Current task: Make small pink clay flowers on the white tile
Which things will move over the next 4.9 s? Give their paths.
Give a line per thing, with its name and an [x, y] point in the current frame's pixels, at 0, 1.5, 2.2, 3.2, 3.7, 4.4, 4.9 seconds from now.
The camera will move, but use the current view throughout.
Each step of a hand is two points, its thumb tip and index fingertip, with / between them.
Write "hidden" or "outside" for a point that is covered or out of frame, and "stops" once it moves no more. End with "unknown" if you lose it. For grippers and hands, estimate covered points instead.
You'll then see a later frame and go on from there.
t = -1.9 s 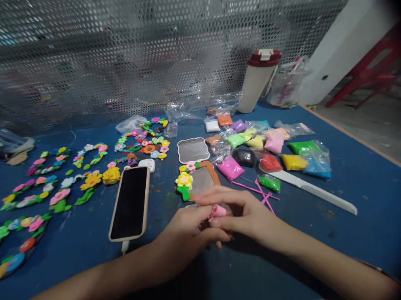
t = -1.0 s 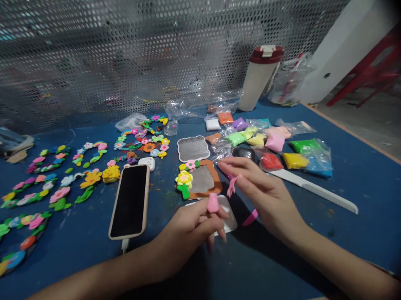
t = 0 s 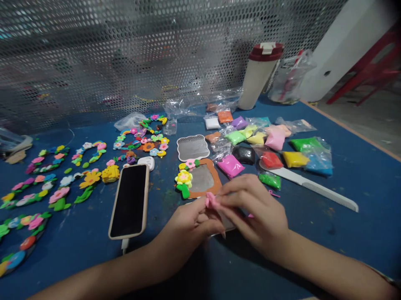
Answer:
pink clay lump: [211, 201] [212, 202] [194, 188] [203, 198] [198, 198] [195, 204] [192, 208]
bag of red clay: [271, 161] [271, 161] [271, 161] [257, 164] [250, 166] [235, 191] [208, 202]
left hand: [223, 221]/[220, 227] [218, 204]/[211, 206] [200, 187]/[197, 189] [208, 191]/[211, 198] [208, 191]/[211, 199] [203, 186]/[204, 201] [216, 210]/[203, 223]
right hand: [220, 201]/[218, 204] [217, 191]/[219, 191] [234, 182]/[232, 183] [248, 163]/[254, 153] [243, 166]/[240, 157] [229, 183]/[225, 175] [222, 191]/[228, 185]

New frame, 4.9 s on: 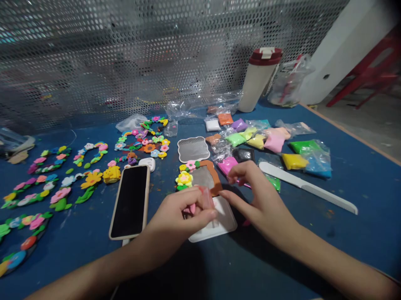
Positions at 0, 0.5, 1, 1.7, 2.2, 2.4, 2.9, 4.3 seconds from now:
pink clay lump: [193, 208] hidden hidden hidden hidden [185, 183] hidden [194, 205]
bag of red clay: [209, 203] [205, 199] [215, 197] [225, 198] [235, 183] [234, 179] [233, 188] [222, 213]
small red clay piece: hidden hidden hidden hidden [182, 171] [192, 173] hidden hidden
left hand: [216, 211]/[203, 223] [226, 240]/[205, 249] [209, 203]/[198, 218] [206, 204]/[211, 201] [181, 170]/[186, 182] [184, 171]/[194, 179] [204, 193]/[201, 197] [211, 206]/[211, 203]
right hand: [222, 192]/[228, 187] [216, 229]/[214, 244] [225, 220]/[218, 179] [216, 206]/[218, 195] [224, 187]/[228, 182] [227, 183]/[231, 176] [225, 191]/[236, 189] [227, 190]/[229, 202]

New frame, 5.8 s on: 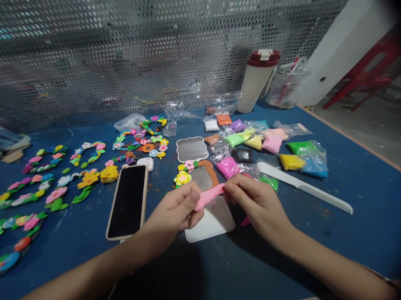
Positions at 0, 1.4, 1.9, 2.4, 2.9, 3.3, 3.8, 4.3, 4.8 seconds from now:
pink clay lump: [209, 197] [209, 201] [211, 193] [217, 212] [214, 198] [210, 202] [217, 201] [211, 207] [221, 201]
left hand: [205, 187]/[198, 212] [212, 205]/[208, 220] [217, 208]/[208, 210] [223, 224]/[214, 239] [218, 215]/[216, 221] [220, 215]/[220, 222] [224, 217]/[223, 227] [224, 219]/[223, 223] [223, 219]/[224, 228]
right hand: [224, 184]/[225, 200] [210, 202]/[218, 219] [228, 179]/[230, 176] [207, 214]/[221, 223] [229, 175]/[232, 183] [210, 203]/[205, 201] [228, 179]/[227, 185] [211, 209]/[203, 204] [235, 175]/[233, 180]

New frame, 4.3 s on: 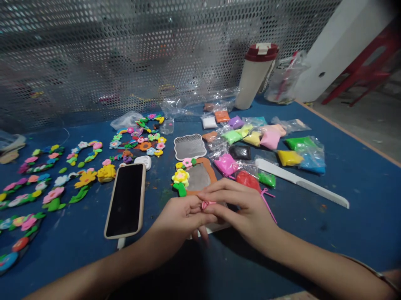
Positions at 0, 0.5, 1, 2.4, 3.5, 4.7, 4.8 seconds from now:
pink clay lump: [207, 204] [218, 198] [213, 201] [217, 196] [212, 196] stops
left hand: [220, 216]/[220, 220] [220, 217]/[221, 225] [213, 206]/[210, 231] [222, 221]/[220, 218] [223, 223]/[221, 207] [217, 214]/[219, 207] [219, 215]/[217, 200]
right hand: [207, 206]/[199, 202] [231, 172]/[230, 177] [207, 204]/[197, 195] [231, 173]/[230, 171] [221, 187]/[221, 164] [222, 181]/[224, 167] [216, 194]/[215, 170]

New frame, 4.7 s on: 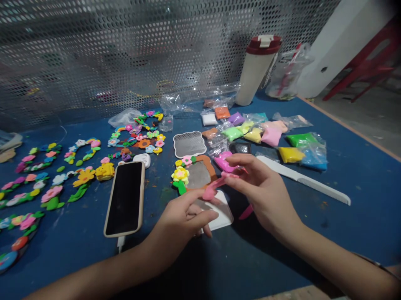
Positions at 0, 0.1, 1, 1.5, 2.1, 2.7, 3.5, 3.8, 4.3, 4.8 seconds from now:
pink clay lump: [212, 190] [212, 192] [221, 196] [215, 197] [210, 202] [212, 201] [214, 195] [210, 202] [215, 192] [211, 200]
left hand: [218, 213]/[219, 205] [219, 214]/[218, 199] [220, 214]/[222, 223] [224, 223]/[224, 213] [215, 208]/[216, 226] [222, 217]/[225, 212] [224, 218]/[225, 199] [220, 211]/[226, 220] [226, 214]/[227, 202] [218, 209]/[222, 207]
right hand: [223, 179]/[225, 164] [217, 192]/[216, 168] [236, 170]/[238, 153] [211, 207]/[212, 207] [210, 197]/[215, 201] [210, 206]/[213, 198] [217, 192]/[213, 169] [208, 202]/[201, 204] [227, 177]/[227, 158] [207, 202]/[204, 199]

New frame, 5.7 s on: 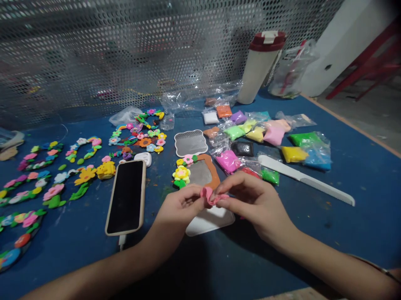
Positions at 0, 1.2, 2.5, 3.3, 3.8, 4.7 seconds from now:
pink clay lump: [210, 197] [210, 199] [212, 210] [200, 207] [176, 190] [175, 216]
left hand: [214, 197]/[217, 202] [212, 206]/[206, 217] [216, 204]/[216, 204] [215, 215]/[215, 215] [193, 190]/[192, 198] [185, 213]/[186, 223]
right hand: [217, 199]/[221, 196] [215, 200]/[221, 196] [217, 204]/[202, 198] [210, 210]/[204, 217] [217, 201]/[218, 207] [209, 199]/[214, 197]

